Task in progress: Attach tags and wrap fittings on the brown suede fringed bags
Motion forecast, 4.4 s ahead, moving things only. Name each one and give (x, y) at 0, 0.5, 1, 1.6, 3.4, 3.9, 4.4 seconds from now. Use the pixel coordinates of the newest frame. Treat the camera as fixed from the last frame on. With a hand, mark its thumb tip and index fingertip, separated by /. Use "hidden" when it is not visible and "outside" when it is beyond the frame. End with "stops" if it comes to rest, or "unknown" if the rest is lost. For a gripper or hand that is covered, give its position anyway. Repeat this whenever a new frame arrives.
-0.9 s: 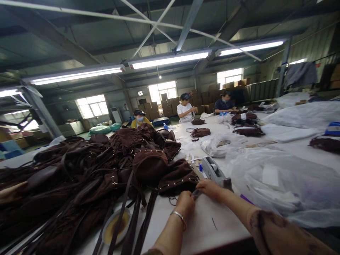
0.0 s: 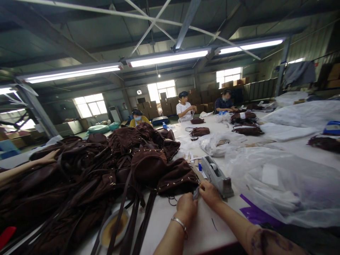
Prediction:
brown strap in clear plastic sleeve: (196, 193) (197, 194) (192, 203) (191, 207) (176, 251) (172, 247) (168, 242)
left hand: (196, 201)/(194, 201) (194, 208)/(194, 208) (182, 224)/(183, 228) (182, 220)/(185, 228) outside unknown
right hand: (202, 189)/(201, 191) (202, 184)/(200, 185) (202, 183)/(201, 185) (203, 193)/(197, 191) (200, 214)/(203, 221) unknown

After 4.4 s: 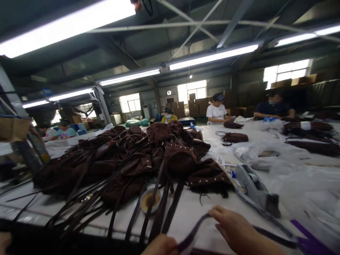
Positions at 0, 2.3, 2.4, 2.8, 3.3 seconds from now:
brown strap in clear plastic sleeve: (199, 224) (179, 201) (183, 199) (197, 222) (187, 212)
left hand: (188, 249)/outside (182, 208)/(189, 218) (185, 209)/(189, 220) (192, 225)/(194, 223) (175, 217)/(176, 203)

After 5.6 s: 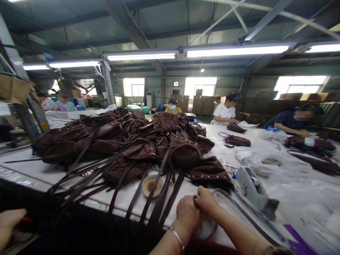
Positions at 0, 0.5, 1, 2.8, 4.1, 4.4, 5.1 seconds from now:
left hand: (196, 209)/(194, 204) (194, 204)/(194, 203) (188, 203)/(188, 202) (196, 217)/(192, 213) (202, 218)/(198, 219) (196, 212)/(192, 211) (200, 217)/(198, 216)

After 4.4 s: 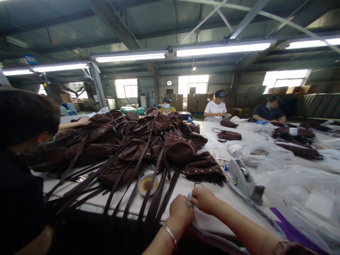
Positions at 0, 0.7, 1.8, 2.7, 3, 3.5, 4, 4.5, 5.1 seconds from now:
brown strap in clear plastic sleeve: (190, 201) (192, 199) (193, 199) (195, 197) (197, 200) (203, 204) (203, 208) stops
left hand: (190, 205)/(187, 205) (194, 209)/(192, 209) (198, 207)/(192, 204) (194, 199)/(193, 203) (200, 202)/(193, 201) (201, 201)/(201, 203) (204, 220)/(206, 212) (202, 218)/(207, 214) (202, 218)/(206, 211)
right hand: (192, 200)/(194, 201) (192, 199)/(196, 202) (194, 197)/(196, 206) (196, 198)/(200, 200) (205, 207)/(204, 213) (207, 204)/(206, 203) (210, 207)/(209, 208) (205, 206)/(206, 205) (206, 204)/(206, 207)

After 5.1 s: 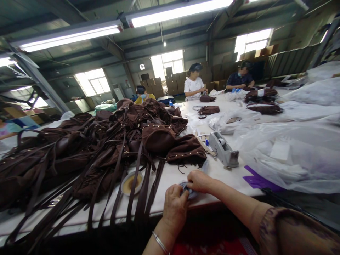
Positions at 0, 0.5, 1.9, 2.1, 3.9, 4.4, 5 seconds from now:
brown strap in clear plastic sleeve: (186, 189) (187, 188) (188, 189) (188, 188) hidden hidden (187, 180)
right hand: (190, 185)/(191, 187) (190, 185)/(192, 187) (189, 187)/(189, 186) (190, 187)/(188, 184) (207, 150)/(204, 149) (207, 147)/(204, 148) (229, 173)/(229, 178)

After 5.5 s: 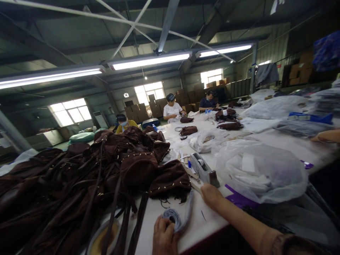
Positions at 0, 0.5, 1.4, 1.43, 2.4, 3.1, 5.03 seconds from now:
brown strap in clear plastic sleeve: (172, 219) (172, 220) (172, 220) (172, 219) (177, 213) (181, 216) (182, 218)
tan paper strip: (196, 188) (197, 188) (197, 186) (197, 186) (192, 224) (196, 224) (191, 223)
left hand: (172, 231)/(176, 228) (172, 232)/(176, 229) (172, 234)/(176, 230) (172, 234)/(176, 231) (173, 207)/(174, 212) (174, 208)/(178, 213) (178, 212)/(179, 216)
right hand: (204, 192)/(202, 195) (204, 192)/(203, 196) (208, 190)/(203, 193) (209, 190)/(203, 193) (200, 226)/(205, 238) (204, 226)/(204, 238) (200, 226)/(200, 236)

